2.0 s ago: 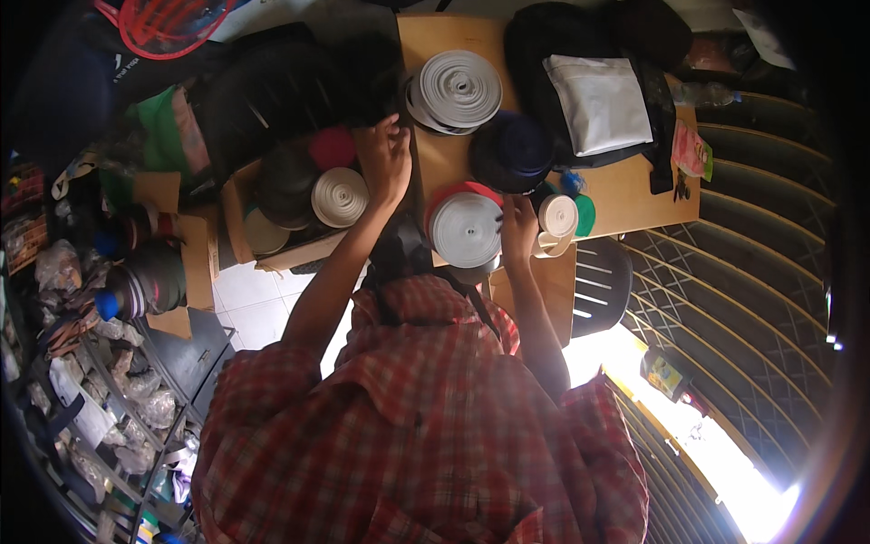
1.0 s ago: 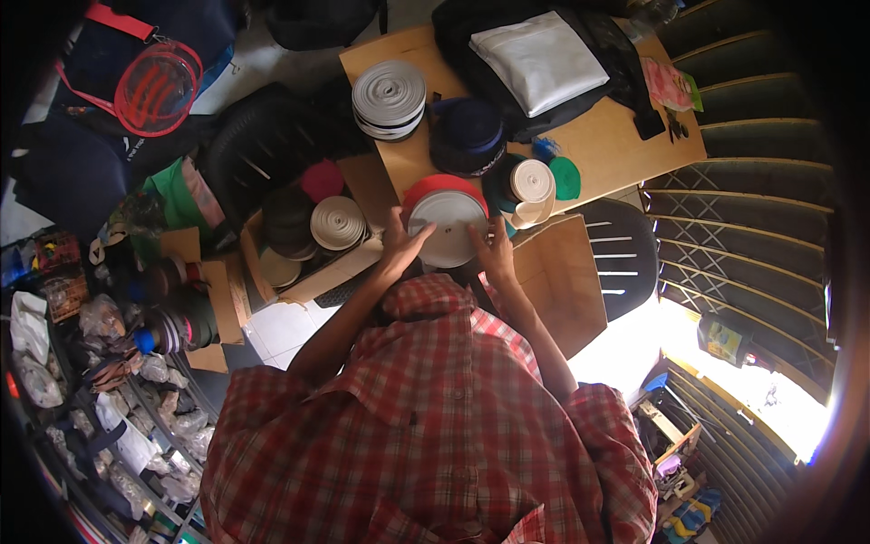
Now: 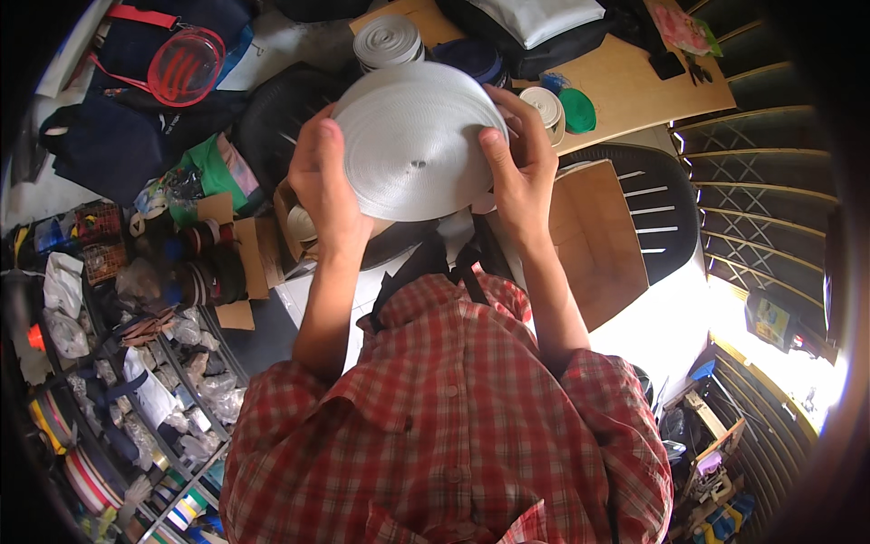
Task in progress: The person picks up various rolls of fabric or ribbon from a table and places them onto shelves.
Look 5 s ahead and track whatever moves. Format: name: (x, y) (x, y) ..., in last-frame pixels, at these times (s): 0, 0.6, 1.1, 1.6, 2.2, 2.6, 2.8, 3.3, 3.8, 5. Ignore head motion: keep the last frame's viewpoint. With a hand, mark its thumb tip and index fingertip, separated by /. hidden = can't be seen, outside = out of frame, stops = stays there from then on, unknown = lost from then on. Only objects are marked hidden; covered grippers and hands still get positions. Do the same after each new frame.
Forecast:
large light grey webbing roll: (417, 144) (211, 331) (164, 325) (180, 340) (297, 245) (345, 143) (362, 149) (370, 145) (371, 192) (456, 147)
left hand: (325, 120)/(346, 105) (205, 319)/(203, 222) (145, 329)/(158, 273) (158, 299)/(159, 257) (254, 234)/(250, 137) (260, 198)/(278, 152) (233, 181)/(259, 129) (308, 147)/(293, 116) (364, 189)/(342, 150) (440, 104)/(435, 87)
right hand: (474, 129)/(490, 92) (277, 303)/(256, 232) (206, 337)/(196, 288) (212, 306)/(202, 257) (331, 233)/(324, 168) (392, 169)/(443, 100) (419, 151)/(429, 87) (399, 141)/(427, 106) (505, 113)/(531, 82) (519, 124)/(510, 106)

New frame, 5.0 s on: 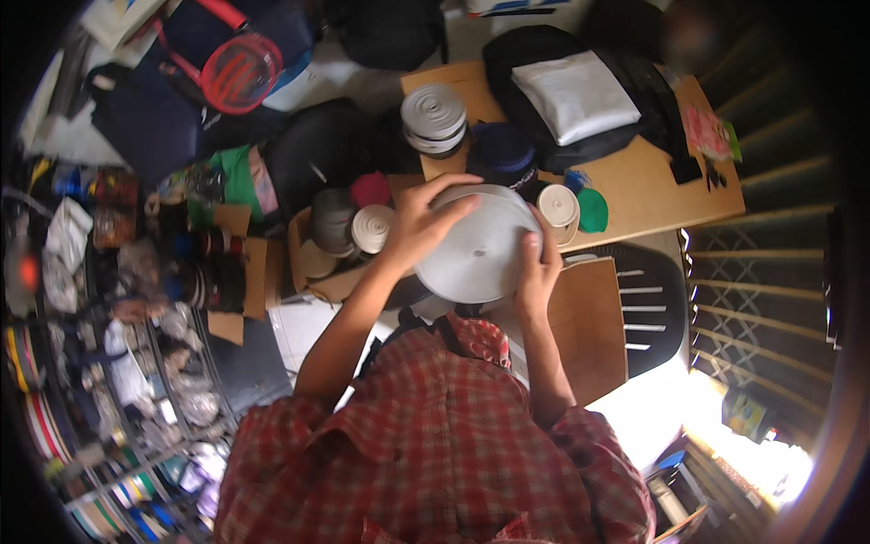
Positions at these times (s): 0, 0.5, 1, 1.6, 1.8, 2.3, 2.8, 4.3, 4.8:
large light grey webbing roll: (477, 245) (528, 270) (483, 243) (467, 264) (429, 279) (275, 472) outside outside (188, 539)
red webbing roll: (480, 230) (480, 230) (469, 205) (447, 234) (394, 255) (229, 459) outside outside (199, 534)
left hand: (473, 202)/(472, 182) (489, 239)/(501, 249) (455, 208)/(444, 202) (418, 251)/(423, 252) (391, 274)/(382, 273) (270, 484)/(266, 472) outside outside outside/(192, 543)
right hand: (537, 232)/(533, 210) (559, 264)/(563, 257) (507, 230)/(519, 226) (493, 243)/(497, 244) (451, 251)/(459, 247) (301, 486)/(239, 434) outside/(213, 539) outside/(173, 535) outside/(173, 529)

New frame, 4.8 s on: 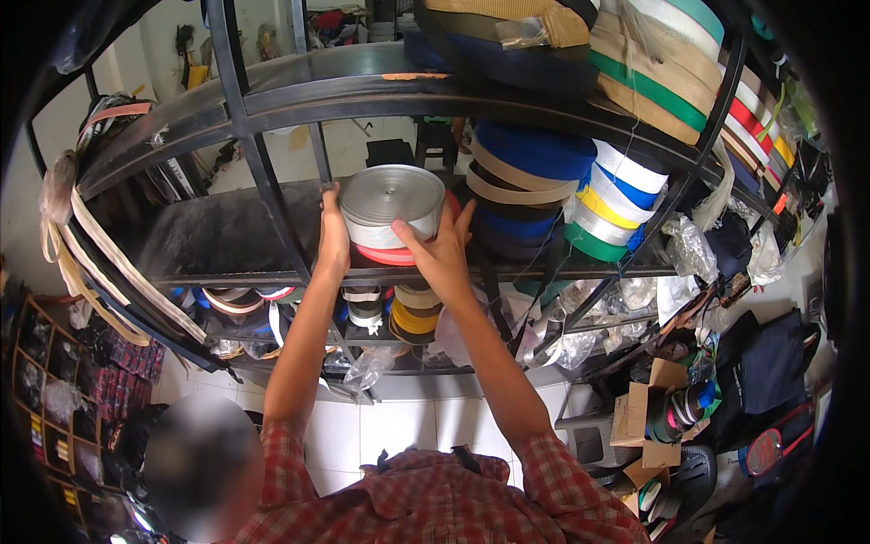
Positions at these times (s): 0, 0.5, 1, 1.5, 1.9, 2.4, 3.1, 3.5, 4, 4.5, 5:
large light grey webbing roll: (393, 205) (428, 255) outside outside outside outside hidden hidden hidden hidden hidden
red webbing roll: (400, 249) (407, 218) (407, 218) (407, 218) (407, 218) (407, 218) (407, 218) (401, 215) (424, 214) (468, 249) hidden
left hand: (333, 184)/(349, 184) (374, 306)/(360, 236) outside outside outside outside outside (402, 264)/(377, 212) (392, 252)/(385, 215) (503, 362)/(504, 344) (645, 519)/(650, 511)
right hand: (400, 225)/(442, 192) (456, 281)/(498, 198) outside unknown

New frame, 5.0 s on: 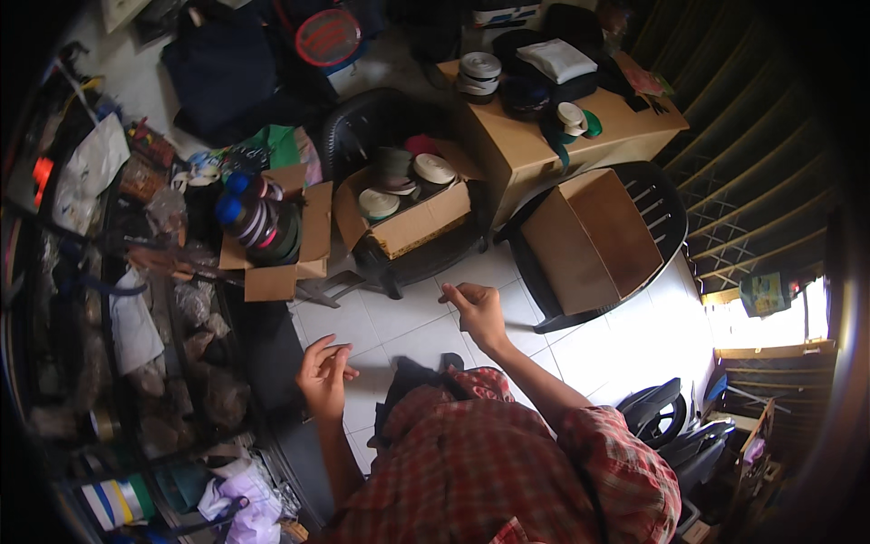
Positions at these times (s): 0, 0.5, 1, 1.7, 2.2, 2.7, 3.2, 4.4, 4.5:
navy blue webbing roll: (526, 91) (526, 91) (526, 91) (519, 95) (508, 153) (518, 142) stops
black patterned ribbon roll: hidden hidden hidden (521, 109) (521, 109) (521, 109) (526, 110) (506, 69) (506, 69)
left hand: (343, 351)/(334, 338) (429, 197)/(434, 206) (472, 144)/(474, 152) (488, 146)/(485, 149) (504, 151)/(504, 159) (519, 126)/(510, 114) (515, 115)/(502, 113) (499, 166)/(500, 171) (495, 169)/(496, 174)
right hand: (440, 294)/(440, 298) (515, 224)/(512, 226) (534, 154)/(535, 154) (517, 108)/(517, 80) (507, 172)/(503, 137) (537, 119)/(541, 116) (533, 112)/(543, 118) (512, 118)/(523, 95) (515, 118)/(524, 95)

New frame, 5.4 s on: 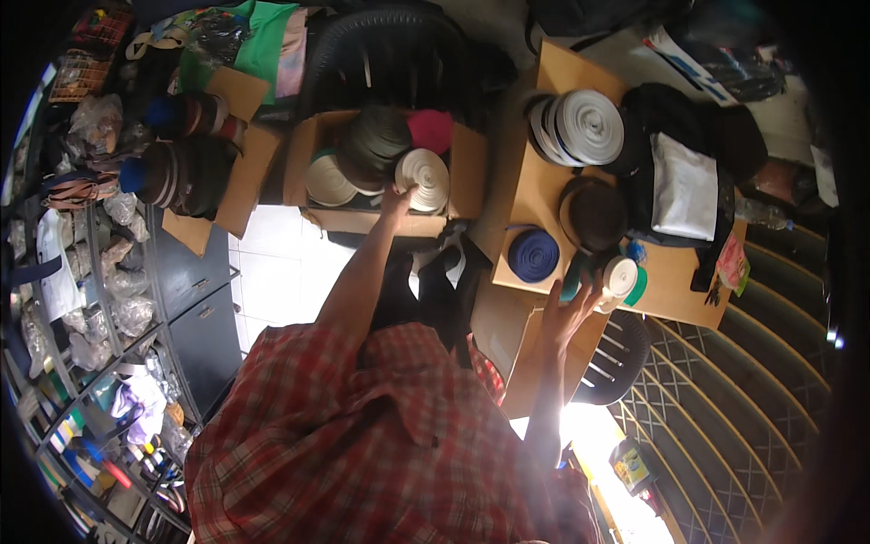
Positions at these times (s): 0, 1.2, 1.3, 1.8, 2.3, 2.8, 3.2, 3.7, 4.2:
large cream webbing roll: (423, 180) (455, 324) (468, 327) (512, 341) (547, 296) (579, 286) (536, 318) (502, 242) (488, 173)
left hand: (417, 185)/(408, 187) (448, 279)/(449, 264) (450, 277)/(451, 276) (497, 309)/(488, 290) (501, 236)/(512, 239) (511, 272)/(492, 231) (489, 260)/(489, 253) (443, 232)/(446, 206) (465, 148)/(464, 140)
right hand: (559, 285)/(587, 270) (478, 306)/(469, 277) (488, 307)/(480, 283) (555, 307)/(549, 289) (575, 283)/(554, 278) (605, 285)/(596, 274) (545, 302)/(550, 267) (506, 250)/(518, 233) (490, 216)/(500, 207)

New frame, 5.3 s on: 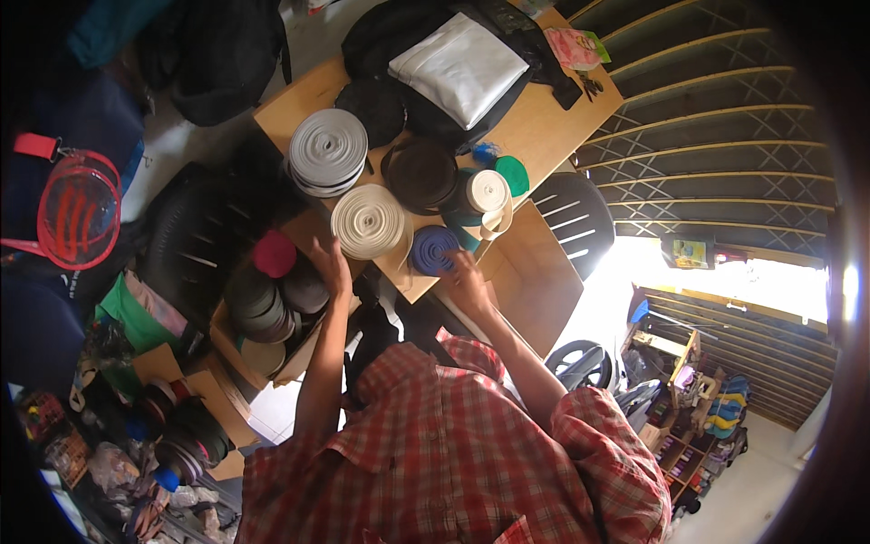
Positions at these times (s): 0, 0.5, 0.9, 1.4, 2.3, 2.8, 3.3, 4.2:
small cream webbing roll: (487, 192) (479, 183) (539, 149) (537, 160) stops
small green webbing roll: (511, 175) (511, 175) (511, 175) (503, 171) (517, 130) stops
dark brown webbing roll: (420, 173) (420, 173) (420, 173) (420, 173) (420, 173) (409, 173) (456, 230) (447, 434)
left hand: (335, 236)/(313, 236) (349, 273)/(340, 266) (364, 308)/(358, 302) (386, 300)/(378, 294) (381, 315)/(379, 311) (372, 301)/(373, 294) (412, 261)/(398, 232) (395, 449)/(360, 446)
right hand: (439, 274)/(444, 254) (461, 202)/(484, 159) (523, 157)/(543, 136) (488, 187)/(495, 153) (475, 141)/(482, 135) (413, 175)/(436, 154) (479, 237)/(477, 197) (445, 399)/(427, 359)

